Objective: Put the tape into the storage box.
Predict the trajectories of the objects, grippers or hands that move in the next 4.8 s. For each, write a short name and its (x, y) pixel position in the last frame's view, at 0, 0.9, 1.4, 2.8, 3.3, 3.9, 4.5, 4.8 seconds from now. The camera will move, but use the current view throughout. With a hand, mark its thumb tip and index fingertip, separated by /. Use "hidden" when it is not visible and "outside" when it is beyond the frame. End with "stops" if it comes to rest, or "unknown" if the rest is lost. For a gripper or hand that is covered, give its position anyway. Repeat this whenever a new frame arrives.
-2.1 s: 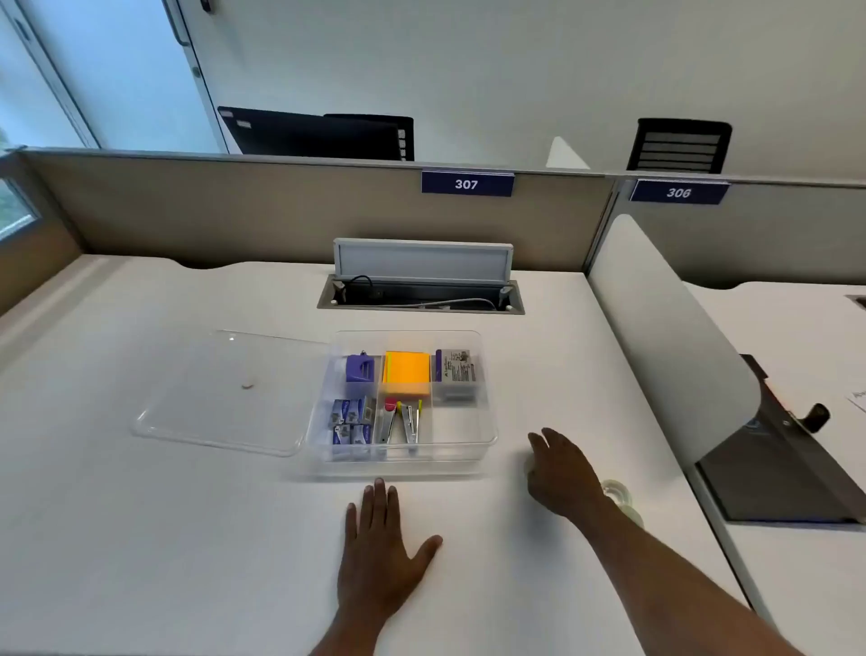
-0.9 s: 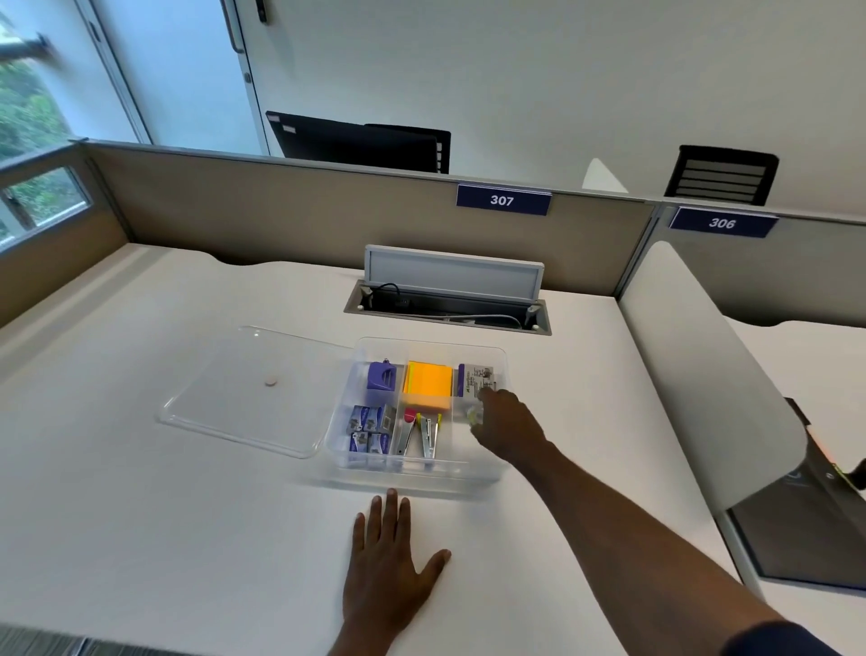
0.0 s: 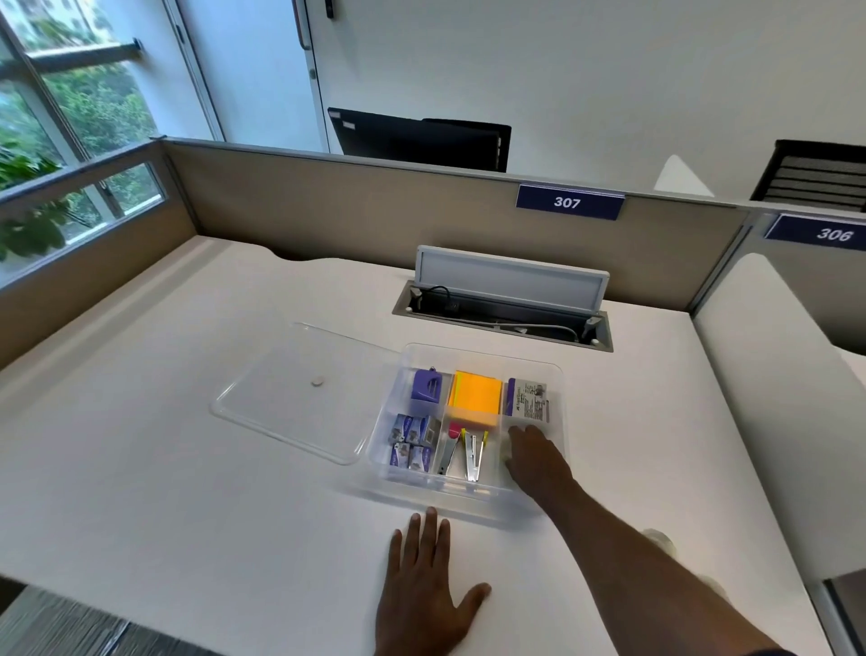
small clear tape roll: (658, 544) (655, 564) hidden (520, 441) (535, 460) stops
small clear tape roll: (712, 588) (712, 588) (712, 588) hidden hidden hidden (572, 453) (523, 461)
left hand: (487, 581)/(446, 547) (495, 583)/(440, 509) (497, 585)/(442, 507) (496, 585)/(445, 530) (495, 592)/(443, 530) (494, 587)/(444, 515) (497, 591)/(446, 534) (498, 594)/(446, 534)
right hand: (508, 455)/(512, 438) (607, 523)/(633, 504) (630, 487)/(626, 492) (525, 444)/(522, 428) (644, 491)/(642, 469) (703, 589)/(694, 573) (570, 458)/(566, 436) (523, 473)/(514, 449)

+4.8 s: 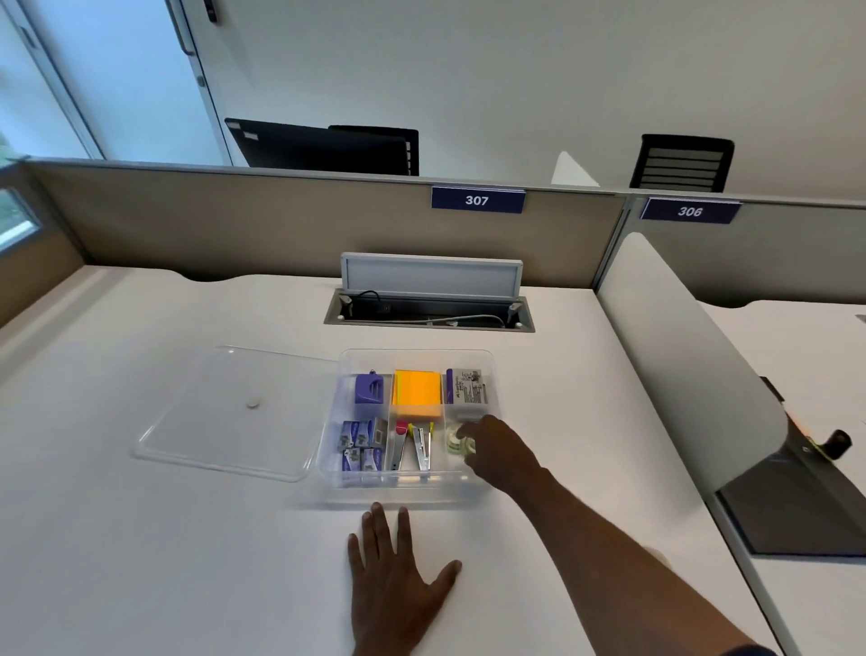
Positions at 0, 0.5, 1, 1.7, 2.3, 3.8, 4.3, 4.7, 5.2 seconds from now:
small clear tape roll: (655, 556) (655, 556) hidden hidden (544, 455) (463, 446) (465, 433) (463, 432) hidden
right hand: (469, 453)/(458, 433) (462, 440)/(452, 425) (580, 462)/(577, 454) (617, 544)/(619, 535) (549, 460)/(537, 445) (479, 459)/(455, 445) (478, 437)/(464, 421) stops

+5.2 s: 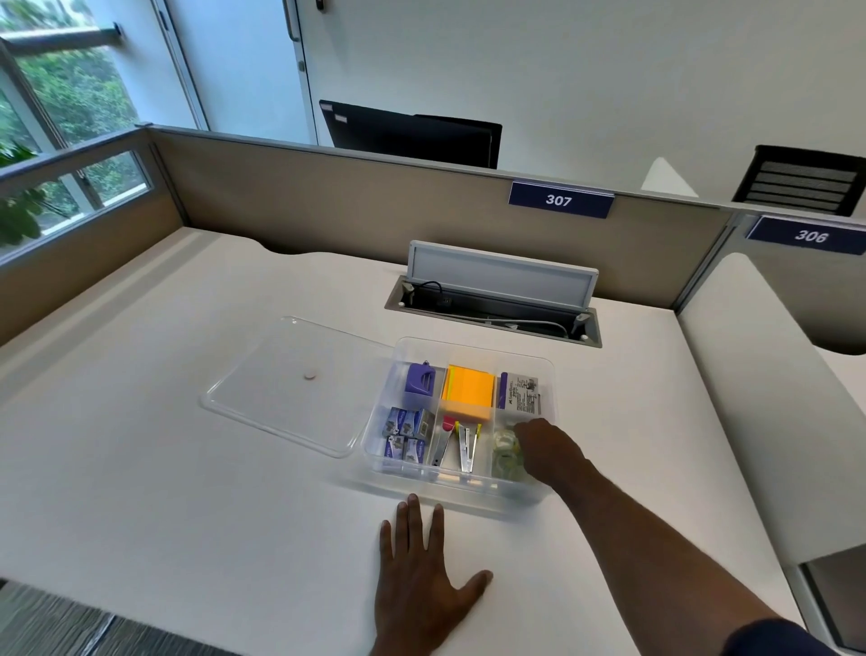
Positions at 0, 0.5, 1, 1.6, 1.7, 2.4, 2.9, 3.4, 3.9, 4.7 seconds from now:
right hand: (526, 450)/(518, 433) (519, 449)/(515, 427) (521, 453)/(515, 426) (522, 445)/(518, 425) (521, 442)/(516, 424) (524, 445)/(505, 426) (523, 447)/(514, 424) (515, 448)/(502, 426) (516, 450)/(502, 442) (506, 430)/(507, 431)

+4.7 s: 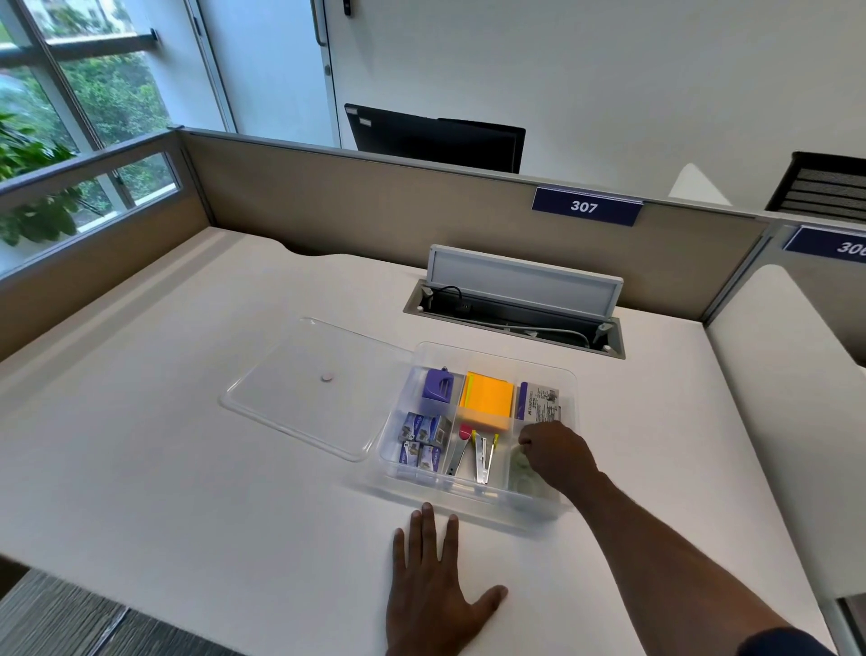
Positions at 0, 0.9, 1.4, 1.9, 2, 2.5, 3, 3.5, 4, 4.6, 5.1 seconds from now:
right hand: (525, 442)/(525, 442) (522, 438)/(534, 436) (529, 445)/(534, 437) (534, 454)/(541, 452) (528, 442)/(536, 440) (513, 455)/(526, 439) (516, 451)/(532, 439) (554, 467)/(557, 458) (542, 474)/(542, 452) (531, 459)/(533, 429) (513, 467)/(528, 447)

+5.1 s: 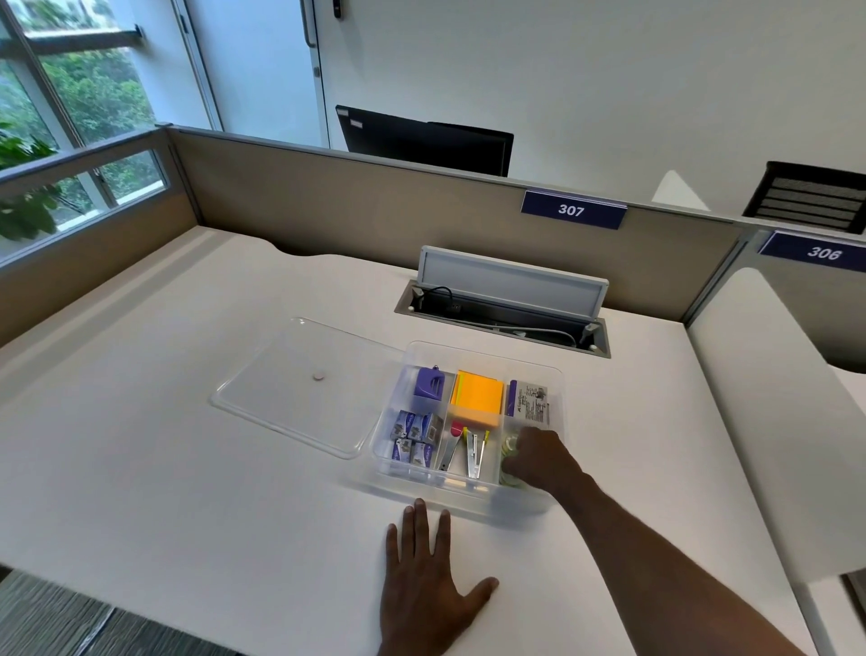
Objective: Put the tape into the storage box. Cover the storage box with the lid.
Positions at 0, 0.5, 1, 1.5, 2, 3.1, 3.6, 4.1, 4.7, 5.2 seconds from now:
clear plastic lid: (311, 384) (311, 384) (311, 384) (311, 384) (311, 384) (311, 384) (309, 381) (314, 382) (309, 365) (348, 252)
left hand: (493, 577)/(442, 523) (495, 580)/(445, 527) (496, 581)/(445, 528) (499, 581)/(447, 532) (497, 579)/(448, 535) (304, 427)/(282, 439) (284, 409)/(269, 431) (276, 398)/(275, 419) (264, 371)/(259, 365) (318, 285)/(317, 266)
right hand: (504, 462)/(518, 443) (499, 473)/(512, 449) (500, 474)/(516, 449) (503, 478)/(514, 462) (511, 476)/(520, 468) (381, 360)/(396, 346) (343, 347)/(365, 336) (342, 355)/(364, 339) (336, 347)/(363, 337) (410, 220)/(378, 243)

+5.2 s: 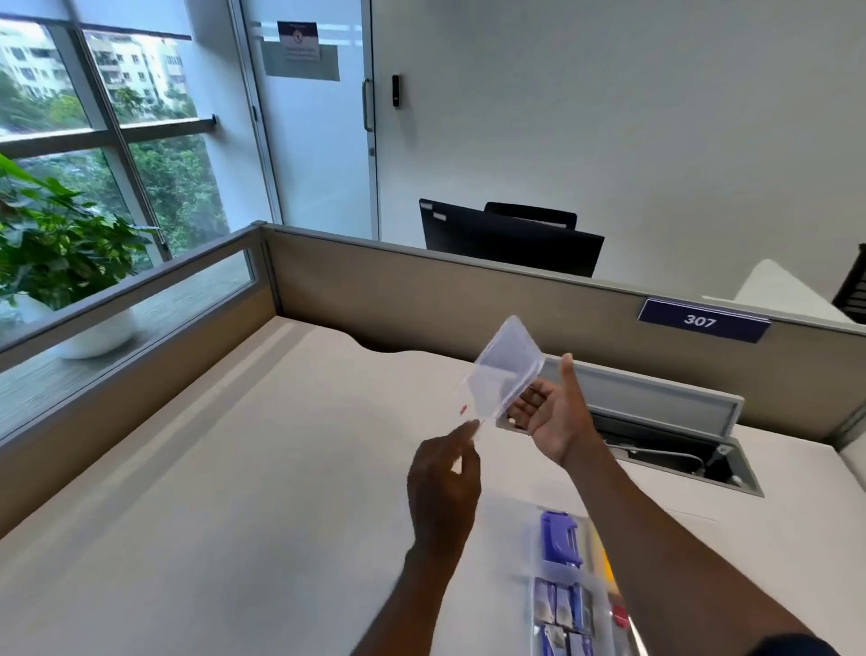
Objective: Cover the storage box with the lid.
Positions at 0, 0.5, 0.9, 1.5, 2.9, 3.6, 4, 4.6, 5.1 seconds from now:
clear plastic lid: (490, 392) (592, 510) (629, 557) (644, 585) (650, 603) (649, 601) (647, 598) (641, 598) (637, 587)
left hand: (472, 445)/(472, 423) (584, 553)/(546, 508) (520, 556)/(500, 545) (535, 572)/(528, 551) (536, 591)/(535, 618) (537, 605)/(526, 567) (540, 579)/(527, 599) (543, 488)/(530, 509) (541, 476)/(533, 502)
right hand: (561, 356)/(513, 374) (676, 506)/(660, 467) (723, 555)/(725, 524) (764, 594)/(760, 576) (777, 635)/(778, 593) outside (777, 639)/outside (743, 554)/(734, 574) (733, 533)/(723, 556)

